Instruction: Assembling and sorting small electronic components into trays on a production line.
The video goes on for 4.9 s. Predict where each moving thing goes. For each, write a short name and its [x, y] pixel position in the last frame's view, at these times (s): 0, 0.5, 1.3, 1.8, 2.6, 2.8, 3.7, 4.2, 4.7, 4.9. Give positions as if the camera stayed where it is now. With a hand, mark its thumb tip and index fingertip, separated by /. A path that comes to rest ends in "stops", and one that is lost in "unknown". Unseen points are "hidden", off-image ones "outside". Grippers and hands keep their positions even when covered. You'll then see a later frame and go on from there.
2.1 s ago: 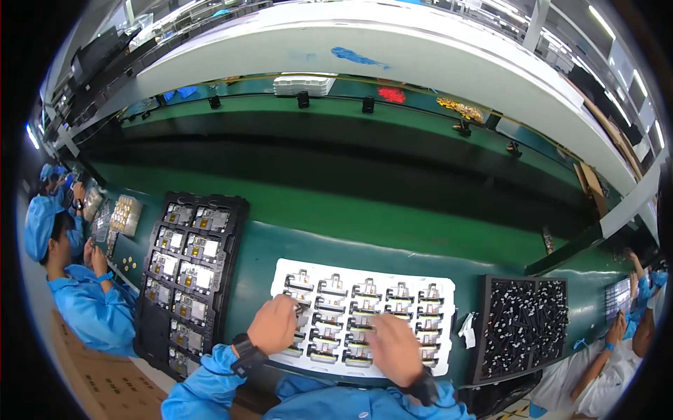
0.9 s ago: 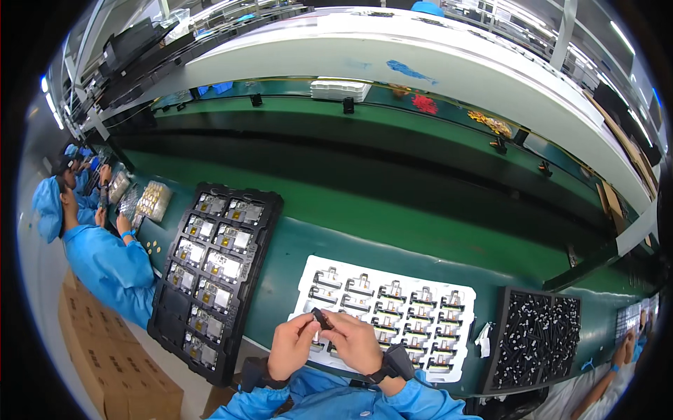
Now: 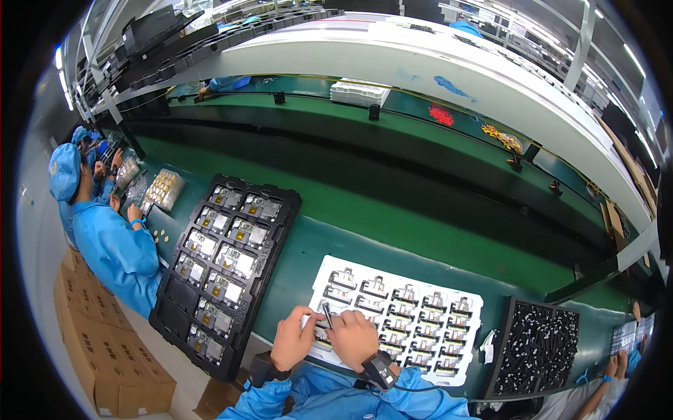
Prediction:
small black component with flex cable: [327, 315] [328, 319] [326, 325] [327, 329] [328, 324] [330, 325] [324, 321] [315, 315] [323, 331] [323, 331]
left hand: [313, 320]/[313, 317] [314, 333]/[320, 322] [315, 332]/[321, 327] [318, 333]/[323, 326] [314, 332]/[320, 323] [316, 333]/[322, 324] [315, 332]/[319, 323] [302, 313]/[305, 314] [458, 359]/[474, 346] [473, 355]/[496, 344]
right hand: [327, 331]/[333, 326] [343, 328]/[337, 320] [336, 330]/[333, 323] [335, 329]/[331, 327] [328, 330]/[329, 322] [329, 332]/[330, 324] [325, 335]/[322, 314] [327, 329]/[316, 317] [471, 357]/[483, 343] [489, 367]/[506, 354]

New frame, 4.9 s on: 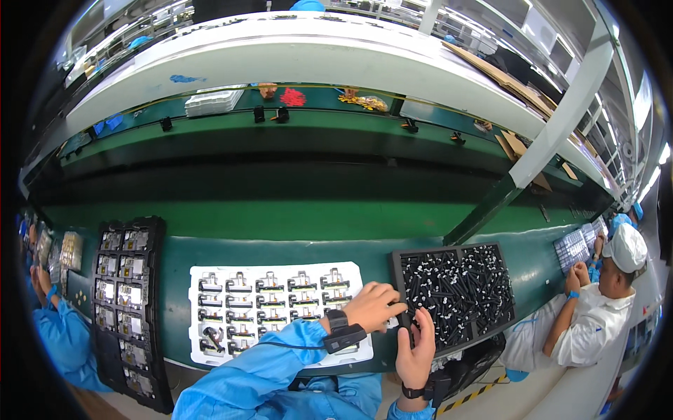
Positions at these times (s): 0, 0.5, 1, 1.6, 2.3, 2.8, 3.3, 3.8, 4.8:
left hand: [382, 323]/[401, 305] [210, 356]/[205, 346] [219, 351]/[207, 337] [223, 335]/[218, 315] [243, 323]/[243, 301] [243, 327]/[242, 301] [242, 319]/[236, 286] [242, 318]/[227, 276] [203, 317]/[194, 288]
right hand: [401, 331]/[416, 312] [259, 359]/[257, 346] [241, 347]/[227, 338] [259, 311]/[256, 298] [259, 314]/[254, 307] [268, 322]/[261, 314] [351, 299]/[352, 285] [256, 303]/[253, 296] [400, 298]/[402, 292]

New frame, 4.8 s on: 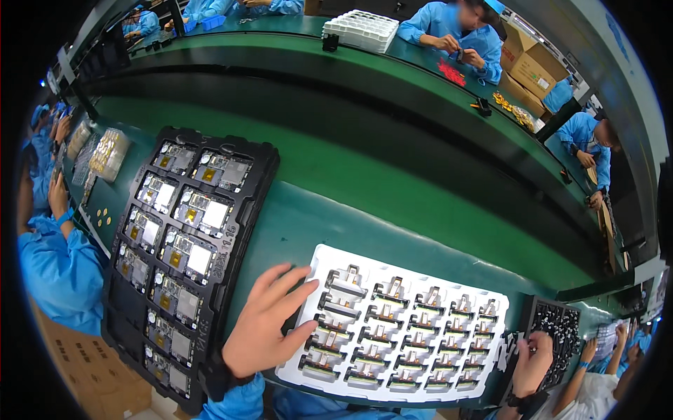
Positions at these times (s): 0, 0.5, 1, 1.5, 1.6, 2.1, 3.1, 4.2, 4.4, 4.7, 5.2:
small black component with flex cable: [346, 280] [346, 280] [346, 280] [346, 280] [346, 280] [346, 280] [346, 280] hidden hidden hidden [437, 319]
left hand: [313, 322]/[318, 281] [330, 331]/[342, 289] [330, 329]/[343, 287] [330, 327]/[341, 289] [329, 327]/[340, 289] [338, 329]/[354, 287] [328, 326]/[328, 268] [333, 321]/[338, 277] stops
right hand: [523, 343]/[529, 339] [340, 330]/[343, 320] [343, 319]/[343, 306] [344, 325]/[341, 306] [342, 329]/[339, 305] [346, 322]/[343, 309] [346, 301]/[343, 284] [347, 307]/[348, 288] [348, 311]/[350, 291] [351, 306]/[352, 289] [469, 327]/[468, 317]

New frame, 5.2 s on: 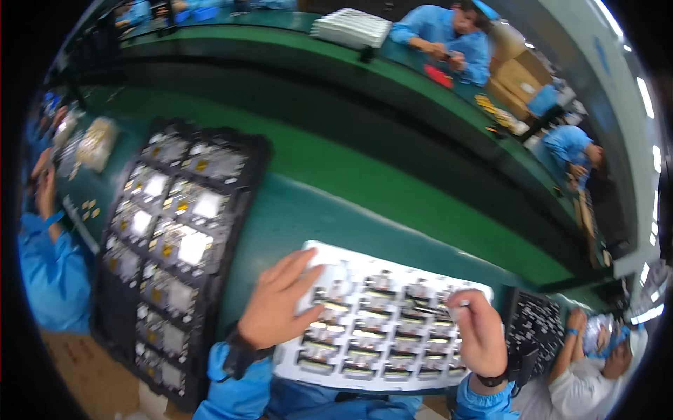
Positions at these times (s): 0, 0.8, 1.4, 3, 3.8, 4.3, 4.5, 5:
small black component with flex cable: [423, 307] [494, 364] [522, 385] [352, 352] [308, 333] [337, 326] [335, 331] [333, 319]
left hand: [316, 309]/[320, 270] [360, 365]/[381, 340] [458, 391]/[468, 384] [308, 270]/[318, 263] [323, 277]/[325, 264] [326, 287]/[327, 275] [323, 282]/[321, 269] [326, 272]/[326, 265]
right hand: [453, 315]/[452, 305] [485, 334]/[492, 338] [542, 346]/[540, 345] [349, 301]/[347, 279] [349, 291]/[352, 276] [351, 293]/[353, 281] stops

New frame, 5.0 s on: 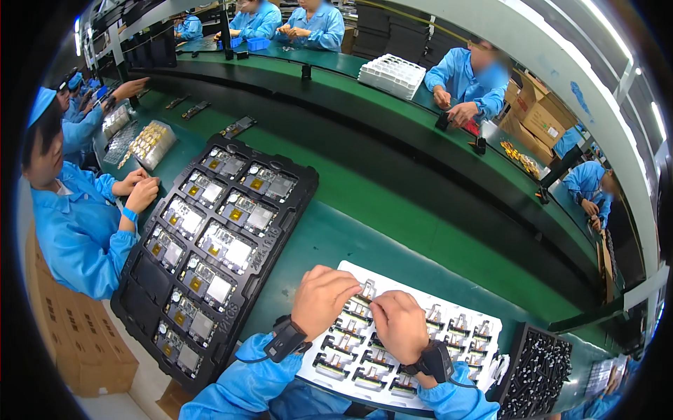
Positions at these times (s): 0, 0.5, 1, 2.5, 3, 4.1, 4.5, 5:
white plastic component tray: [402, 338] [402, 338] [402, 338] [407, 343] [375, 333] [634, 186] [577, 97] [551, 81]
small black component with flex cable: [365, 295] [367, 298] [367, 297] [540, 378] [540, 378] hidden hidden hidden
left hand: [356, 289]/[356, 283] [355, 303]/[361, 291] [352, 296]/[360, 286] [300, 354]/[292, 324] [271, 332]/[260, 299] unknown
right hand: [374, 308]/[374, 304] [370, 306]/[372, 292] [374, 303]/[376, 296] [448, 406]/[462, 399] [437, 391]/[451, 381] unknown

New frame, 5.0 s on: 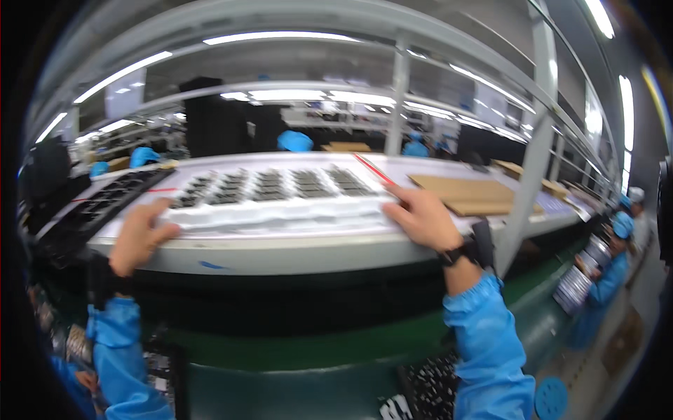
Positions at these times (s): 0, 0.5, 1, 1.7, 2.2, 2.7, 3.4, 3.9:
white plastic component tray: [273, 193] [285, 170] stops
right hand: [386, 207]/[389, 200] [407, 388]/[408, 372] outside outside [400, 412]/[402, 413] [400, 416]/[401, 416] outside outside

